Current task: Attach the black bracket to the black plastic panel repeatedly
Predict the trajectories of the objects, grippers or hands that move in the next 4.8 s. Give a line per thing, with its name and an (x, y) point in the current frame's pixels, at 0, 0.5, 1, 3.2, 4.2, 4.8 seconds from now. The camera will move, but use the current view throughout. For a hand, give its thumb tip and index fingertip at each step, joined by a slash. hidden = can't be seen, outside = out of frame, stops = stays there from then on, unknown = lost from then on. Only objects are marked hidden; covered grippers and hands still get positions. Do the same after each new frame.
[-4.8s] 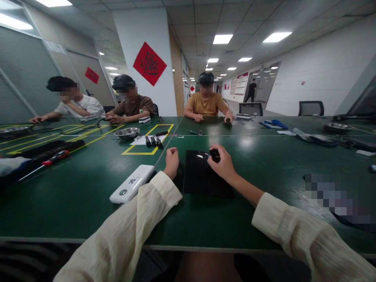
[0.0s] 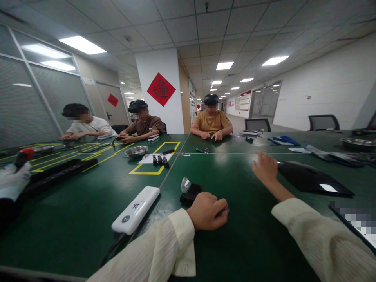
black plastic panel: (311, 179) (305, 178) (286, 153) (232, 214) stops
black bracket: (190, 193) (190, 193) (190, 193) (190, 193) (190, 187) (211, 184)
left hand: (226, 213)/(226, 214) (229, 218)/(229, 217) (227, 216)/(228, 215) (205, 188)/(205, 189) (195, 198)/(192, 170) (219, 199)/(212, 182)
right hand: (256, 162)/(257, 153) (281, 170)/(303, 168) (261, 158)/(280, 148) unknown

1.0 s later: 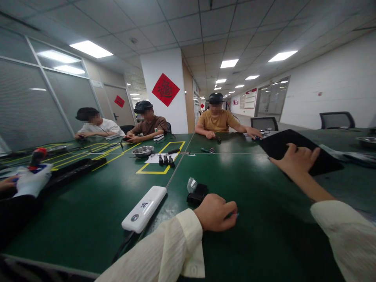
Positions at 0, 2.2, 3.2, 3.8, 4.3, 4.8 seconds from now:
black plastic panel: (298, 152) (242, 215) stops
black bracket: (197, 193) (197, 193) (196, 185) (218, 183) (242, 173) (241, 180)
left hand: (235, 216)/(235, 215) (211, 187)/(211, 188) (201, 197)/(198, 169) (226, 199)/(219, 182) (214, 191)/(207, 171) (210, 182)/(207, 172)

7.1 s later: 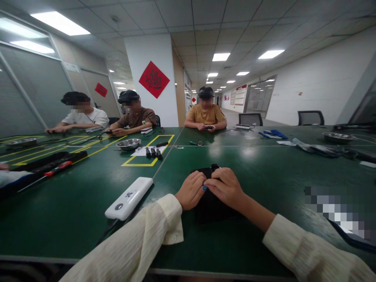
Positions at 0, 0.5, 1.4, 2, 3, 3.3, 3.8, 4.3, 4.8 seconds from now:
black bracket: (214, 169) (216, 173) (223, 172) (218, 175) (222, 170) (220, 169) (217, 174) (216, 173) (219, 172)
left hand: (205, 187)/(209, 188) (196, 173)/(199, 176) (193, 170)/(196, 173) (192, 169)/(195, 175) (195, 170)/(197, 175) (194, 170)/(197, 176) (195, 170)/(198, 176) (196, 171)/(197, 179) (196, 171)/(195, 182)
right hand: (210, 184)/(207, 184) (217, 167)/(216, 155) (222, 169)/(217, 163) (221, 172)/(216, 158) (219, 169)/(216, 159) (217, 173)/(214, 159) (222, 167)/(211, 164) (217, 179)/(211, 166) (216, 174)/(214, 168)

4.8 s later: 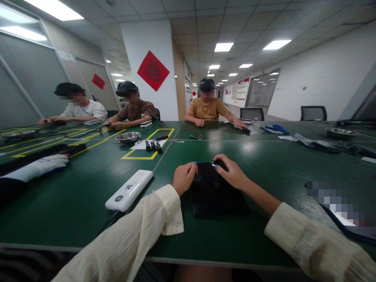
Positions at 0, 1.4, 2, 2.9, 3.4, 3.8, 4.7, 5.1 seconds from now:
black plastic panel: (217, 190) (209, 170) (204, 171) (205, 172) (206, 172) (202, 173) stops
right hand: (216, 168)/(214, 161) (228, 163)/(224, 154) (227, 167)/(221, 158) (226, 168)/(220, 160) stops

